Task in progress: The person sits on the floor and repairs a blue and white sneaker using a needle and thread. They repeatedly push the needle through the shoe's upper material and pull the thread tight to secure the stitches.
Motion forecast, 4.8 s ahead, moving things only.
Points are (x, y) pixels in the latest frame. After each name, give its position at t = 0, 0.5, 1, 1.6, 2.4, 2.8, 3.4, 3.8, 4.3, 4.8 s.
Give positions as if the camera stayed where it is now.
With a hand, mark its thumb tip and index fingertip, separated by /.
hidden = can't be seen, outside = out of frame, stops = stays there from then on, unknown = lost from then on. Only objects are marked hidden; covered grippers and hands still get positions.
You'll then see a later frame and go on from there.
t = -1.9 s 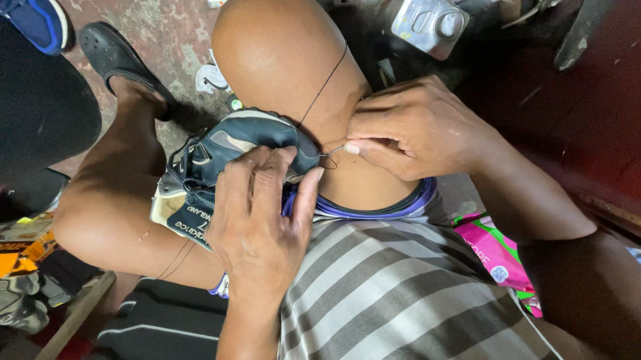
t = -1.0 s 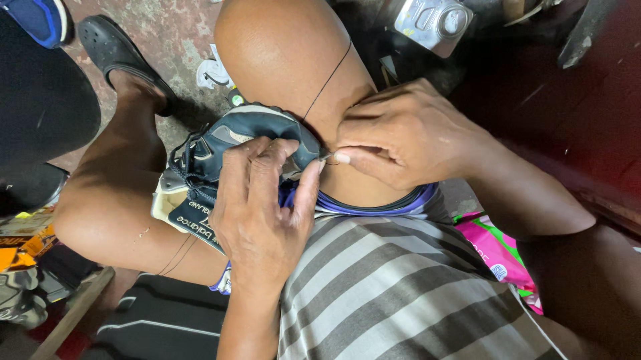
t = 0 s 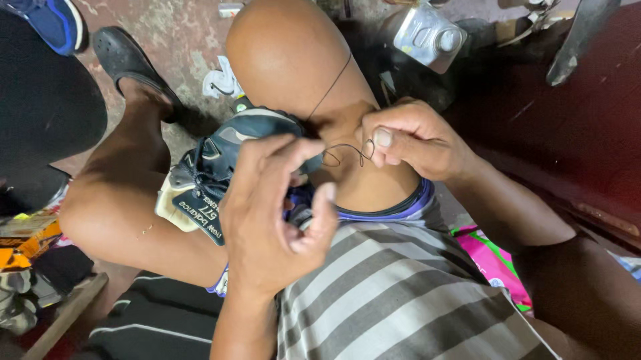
navy and cream sneaker: (228, 160) (228, 139) (228, 139) (219, 171) (222, 179) (232, 179) (233, 180) (230, 177) (229, 177) (240, 172)
brass-handled stitching awl: (357, 164) (356, 163) (415, 148) (391, 164) (368, 179) (435, 111) (354, 151) (356, 138) (353, 142) (360, 147)
black thread: (351, 152) (325, 163) (357, 164) (336, 121) (331, 189) (338, 150) (335, 157) (346, 135) (337, 149) (338, 145)
left hand: (330, 184)/(314, 148) (281, 157)/(276, 149) (327, 195)/(312, 132) (366, 211)/(291, 108) (361, 216)/(286, 123) (164, 243)/(158, 231) (230, 218)/(228, 231) (93, 302)/(109, 321) (213, 220)/(199, 202) (226, 211)/(217, 207)
right hand: (378, 138)/(383, 162) (358, 186)/(357, 163) (401, 171)/(398, 178) (373, 84)/(374, 76) (381, 162)/(357, 130) (459, 109)/(426, 77) (318, 195)/(318, 122) (313, 165)/(321, 120) (313, 167)/(313, 115) (315, 178)/(313, 115)

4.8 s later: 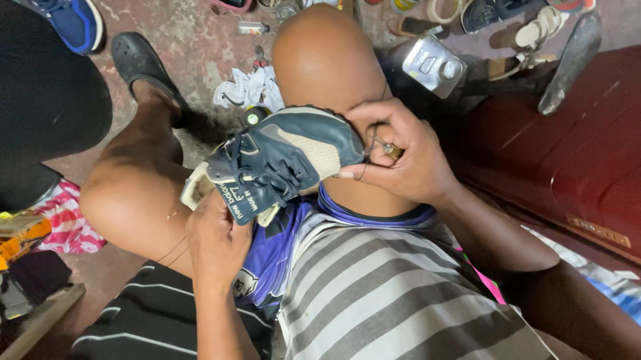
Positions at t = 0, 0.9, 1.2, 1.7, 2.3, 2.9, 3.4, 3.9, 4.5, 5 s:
navy and cream sneaker: (275, 162) (271, 168) (273, 168) (264, 169) (270, 169) (282, 163) (281, 163) hidden hidden hidden
brass-handled stitching awl: (392, 150) (368, 147) (433, 132) (423, 126) (410, 118) (419, 139) hidden hidden hidden (364, 156)
black thread: (371, 146) (368, 172) (387, 153) (365, 103) (364, 166) (385, 160) (391, 150) (374, 141) (406, 116) (413, 111)
left hand: (249, 202)/(239, 198) (240, 190)/(232, 195) (256, 200)/(253, 194) (253, 215)/(248, 221) (231, 197)/(262, 150) (240, 183)/(283, 134) (226, 180)/(268, 136) unknown
right hand: (344, 176)/(351, 116) (368, 174)/(375, 154) (397, 149)/(403, 155) (313, 168)/(332, 170) (380, 122)/(378, 145) (381, 133)/(376, 149) (428, 97)/(425, 113) (455, 103)/(442, 102) (344, 201)/(341, 176) (357, 175)/(357, 183)

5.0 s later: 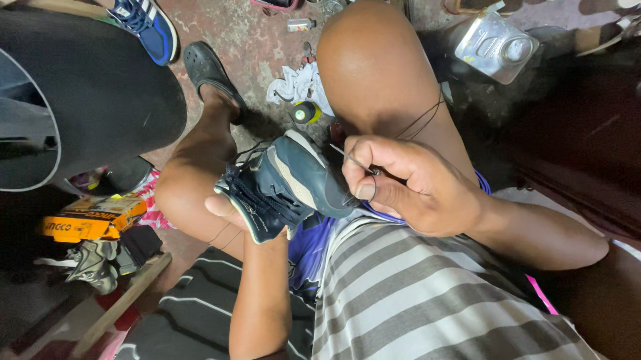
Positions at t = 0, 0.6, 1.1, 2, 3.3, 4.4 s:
navy and cream sneaker: hidden hidden hidden (273, 182) (280, 165) (275, 164)
brass-handled stitching awl: (369, 168) (353, 193) (341, 195) (321, 199) (348, 156) (324, 151)
black thread: (419, 122) (400, 127) (402, 158) (374, 139) (374, 139) (210, 236)
right hand: (358, 188)/(362, 194) (356, 185)/(353, 187) (429, 156)/(417, 156) (359, 198)/(328, 190) (386, 173)/(359, 150) (380, 162)/(360, 145)

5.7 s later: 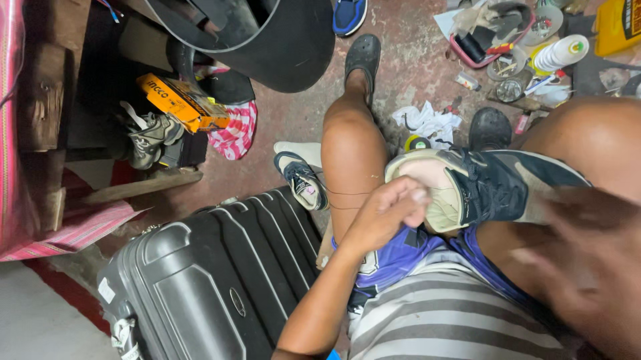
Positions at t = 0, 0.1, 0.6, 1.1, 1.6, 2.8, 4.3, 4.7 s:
navy and cream sneaker: (486, 188) (486, 188) (482, 178) (490, 184) (475, 187) (457, 175) (427, 186) (426, 187)
brass-handled stitching awl: (630, 234) (635, 236) (635, 236) (635, 236) (635, 236) (635, 236) (560, 213) (560, 214)
black thread: (353, 194) (349, 195) (346, 197) (343, 200) (339, 209) (323, 207) (483, 237) (481, 238)
left hand: (423, 198)/(427, 205) (403, 201)/(407, 214) (306, 198)/(306, 212) (268, 196)/(276, 207) (263, 200)/(256, 202) (431, 201)/(432, 196) (398, 195)/(407, 183) (396, 193)/(406, 180)
right hand: (527, 258)/(541, 213) (467, 258)/(475, 205) (464, 199)/(464, 185) (538, 201)/(553, 203) (522, 215)/(542, 217) (508, 235)/(515, 235) (603, 237)/(586, 215) (598, 238)/(584, 220)

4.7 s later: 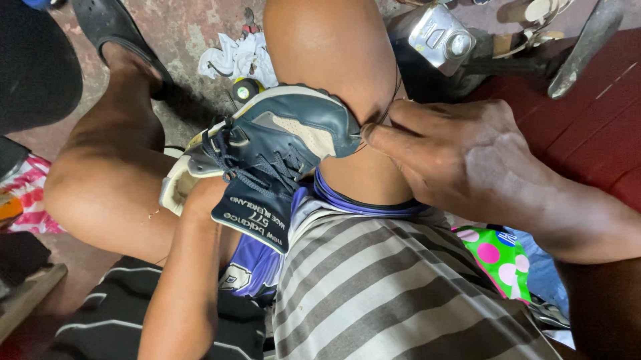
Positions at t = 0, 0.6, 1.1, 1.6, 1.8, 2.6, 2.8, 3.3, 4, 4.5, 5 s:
navy and cream sneaker: (268, 155) (266, 160) (263, 160) (264, 160) (265, 154) (296, 152) (296, 152) (296, 152) (286, 143) (287, 152) (275, 152)
brass-handled stitching awl: (361, 136) (355, 146) (371, 138) (376, 128) (378, 124) (409, 122) (405, 139) (459, 132) (491, 130) (475, 131) (459, 133)
black thread: (361, 148) (400, 94) (394, 82) (395, 79) (394, 72) (373, 125) (375, 131) (372, 145) (385, 157) (383, 102) (381, 111)
left hand: (252, 175)/(253, 154) (255, 164)/(254, 139) (243, 169)/(246, 149) (235, 165)/(240, 144) (241, 166)/(245, 146) (190, 210)/(192, 191) (345, 207)/(327, 189) (374, 143)/(369, 125) (392, 161)/(410, 96) (422, 179)/(406, 59) (418, 169)/(392, 44)
right hand: (399, 144)/(376, 136) (392, 150)/(366, 140) (388, 143)/(381, 128) (370, 144)/(393, 126) (376, 143)/(417, 122) (416, 122)/(479, 112) (411, 140)/(471, 125) (407, 162)/(408, 131) (467, 161)/(454, 166) (492, 17)/(494, 19) (505, 81)/(481, 52)

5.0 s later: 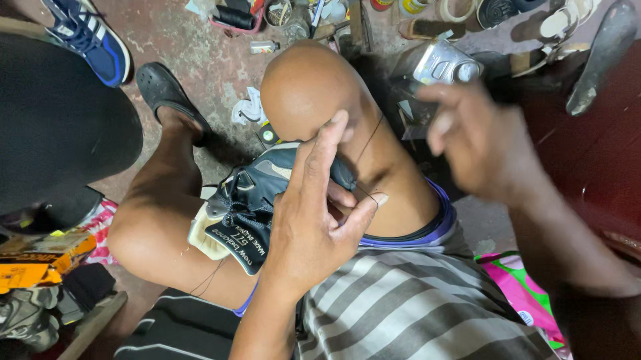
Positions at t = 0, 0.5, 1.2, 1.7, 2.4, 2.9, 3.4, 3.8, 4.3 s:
navy and cream sneaker: (258, 198) (266, 205) (258, 205) (256, 215) (254, 207) (270, 204) (269, 207) (260, 206) (255, 208)
brass-handled stitching awl: (412, 172) (401, 174) (386, 167) (372, 179) (371, 168) (374, 180) (368, 184) (362, 189) hidden
black thread: (367, 150) (369, 177) (369, 167) (356, 172) (161, 275) (167, 272) (354, 186) (166, 261) (360, 154)
left hand: (378, 204)/(333, 114) (239, 271)/(199, 254) (224, 283)/(221, 282) (213, 268)/(194, 290) (220, 263)/(215, 247) (262, 235)/(252, 235) (264, 226)/(242, 211) (273, 228)/(248, 207) (241, 246)/(250, 210)
right hand: (462, 121)/(438, 98) (402, 181)/(377, 142) (349, 188)/(349, 145) (334, 202)/(332, 158) (338, 186)/(338, 146) (349, 213)/(344, 131) (350, 210)/(353, 173) (338, 199)/(347, 201) (304, 195)/(320, 195)

